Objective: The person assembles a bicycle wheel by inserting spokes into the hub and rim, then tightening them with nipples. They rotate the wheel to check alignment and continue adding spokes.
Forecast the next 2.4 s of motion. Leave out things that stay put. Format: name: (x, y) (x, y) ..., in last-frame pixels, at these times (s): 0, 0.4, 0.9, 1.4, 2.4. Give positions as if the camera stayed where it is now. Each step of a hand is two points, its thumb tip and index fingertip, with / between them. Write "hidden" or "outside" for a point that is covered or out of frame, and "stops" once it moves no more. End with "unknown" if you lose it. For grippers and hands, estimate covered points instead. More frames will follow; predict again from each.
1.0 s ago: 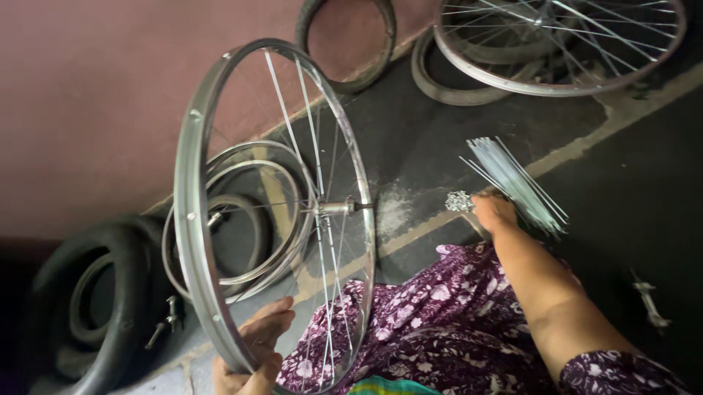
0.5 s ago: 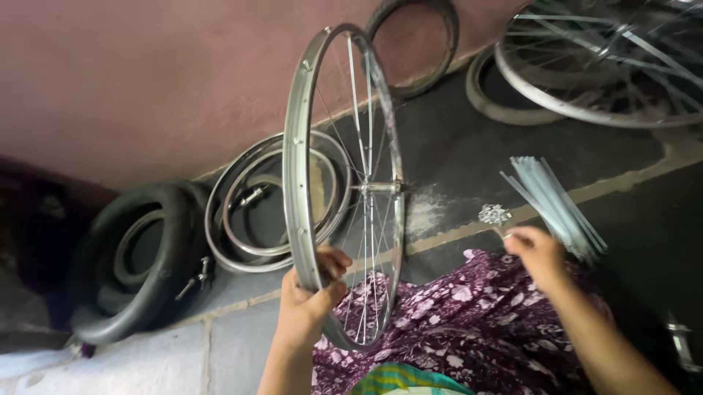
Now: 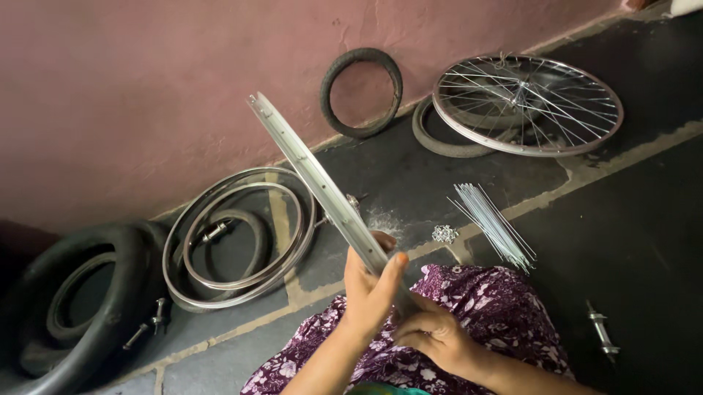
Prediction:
partly spoked silver bicycle wheel: (335, 208) (344, 208) (346, 209) (352, 212) (345, 210)
left hand: (397, 258)/(389, 241) (389, 258)/(398, 255) (388, 263)/(394, 259) (394, 257)/(400, 252) (393, 263)/(399, 253)
right hand: (394, 343)/(395, 339) (407, 351)/(407, 349) (418, 356)/(419, 353) (413, 272)/(404, 261) (393, 278)/(393, 267)

